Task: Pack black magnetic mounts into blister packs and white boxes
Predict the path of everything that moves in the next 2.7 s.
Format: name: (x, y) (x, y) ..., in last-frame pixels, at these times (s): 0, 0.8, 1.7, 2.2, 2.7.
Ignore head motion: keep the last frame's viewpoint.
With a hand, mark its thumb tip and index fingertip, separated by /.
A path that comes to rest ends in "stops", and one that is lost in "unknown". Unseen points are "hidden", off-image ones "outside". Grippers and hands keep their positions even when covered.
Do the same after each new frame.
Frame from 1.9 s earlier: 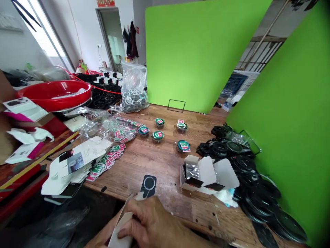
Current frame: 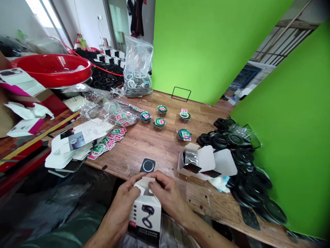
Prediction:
white and black product box: (146, 212) (131, 186) (127, 155) (129, 153) (140, 158)
bagged black magnetic mount: (159, 123) (159, 123) (158, 121) (158, 141) (147, 151)
left hand: (145, 187)/(145, 173) (130, 155)/(132, 153) (134, 160)/(117, 147) (134, 160)/(117, 143) (141, 164)/(134, 147)
right hand: (152, 187)/(145, 184) (153, 181)/(139, 178) (152, 119)/(161, 116) (156, 143)/(156, 133) (152, 169)/(141, 162)

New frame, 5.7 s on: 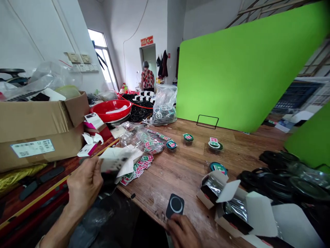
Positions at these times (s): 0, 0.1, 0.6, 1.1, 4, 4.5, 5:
white and black product box: (113, 167) (134, 193) (161, 220) (145, 204) hidden hidden (167, 164)
left hand: (105, 163)/(107, 163) (121, 171)/(121, 172) (154, 211)/(158, 205) (147, 208)/(145, 187) unknown
right hand: (177, 224)/(168, 217) (178, 219)/(171, 208) (161, 208)/(162, 211) (172, 194)/(171, 185) unknown

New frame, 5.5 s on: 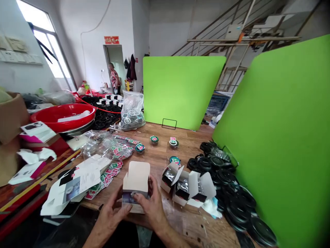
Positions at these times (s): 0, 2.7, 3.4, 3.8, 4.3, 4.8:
white and black product box: (136, 189) hidden (132, 181) (132, 183) (128, 186) (143, 167)
bagged black magnetic mount: (140, 148) (141, 161) (125, 186) (125, 189) (124, 189) (143, 169)
right hand: (135, 195)/(144, 175) (139, 172)/(138, 159) (129, 187)/(122, 181) (129, 189)/(127, 189) (120, 206)/(124, 203) (135, 222)/(132, 223)

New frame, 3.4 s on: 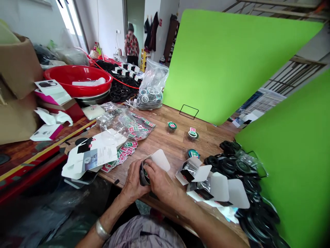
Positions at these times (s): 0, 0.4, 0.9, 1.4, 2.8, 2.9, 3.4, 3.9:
white and black product box: (152, 169) (152, 171) (146, 171) (165, 156) (178, 161) stops
white and black product box: hidden hidden hidden hidden (151, 209) (151, 210) (147, 208) (164, 200)
flat white and black box blank: hidden hidden hidden hidden (135, 186) (136, 186) (137, 195) (55, 145)
bagged black magnetic mount: (145, 173) (144, 175) (142, 174) (163, 158) (179, 159) stops
left hand: (149, 179)/(143, 160) (148, 179)/(142, 162) (144, 180)/(135, 163) (168, 170)/(159, 150) (144, 183)/(143, 177) (146, 185)/(146, 179) (139, 178)/(147, 181) (55, 158)/(53, 141)
right hand: (148, 174)/(140, 166) (148, 175)/(144, 174) (137, 189)/(141, 187) (154, 212)/(150, 210) (151, 180)/(153, 168) (150, 179)/(152, 167) (146, 190)/(145, 190) (181, 195)/(177, 194)

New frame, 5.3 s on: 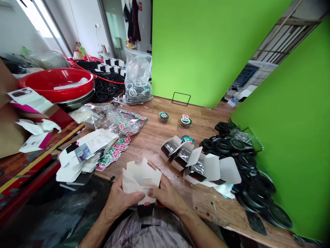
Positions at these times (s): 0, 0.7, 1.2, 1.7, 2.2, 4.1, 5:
white and black product box: (141, 185) (135, 178) (144, 195) (150, 200) (149, 207) (133, 157) (141, 170)
bagged black magnetic mount: (163, 116) (163, 116) (163, 116) (163, 116) (163, 116) hidden (147, 167)
left hand: (143, 191)/(138, 175) (141, 180)/(131, 164) (139, 187)/(140, 172) (141, 175)/(149, 170) (146, 198)/(149, 170) (138, 165)/(123, 151) (142, 178)/(138, 158)
right hand: (148, 190)/(144, 163) (130, 204)/(148, 160) (148, 183)/(151, 167) (156, 192)/(152, 180) (152, 192)/(147, 200) unknown

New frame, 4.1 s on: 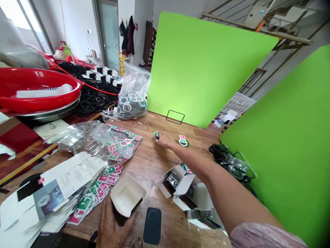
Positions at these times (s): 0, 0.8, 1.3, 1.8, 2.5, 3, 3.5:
white and black product box: (127, 198) (140, 222) (141, 223) (138, 208) (141, 213) (155, 188) (166, 170)
bagged black magnetic mount: hidden (154, 236) (140, 225) (134, 223) (138, 218) (155, 185) (165, 165)
left hand: (132, 209)/(112, 189) (141, 237)/(136, 205) (135, 239)/(139, 204) (137, 228)/(134, 193) (138, 229)/(137, 195) unknown

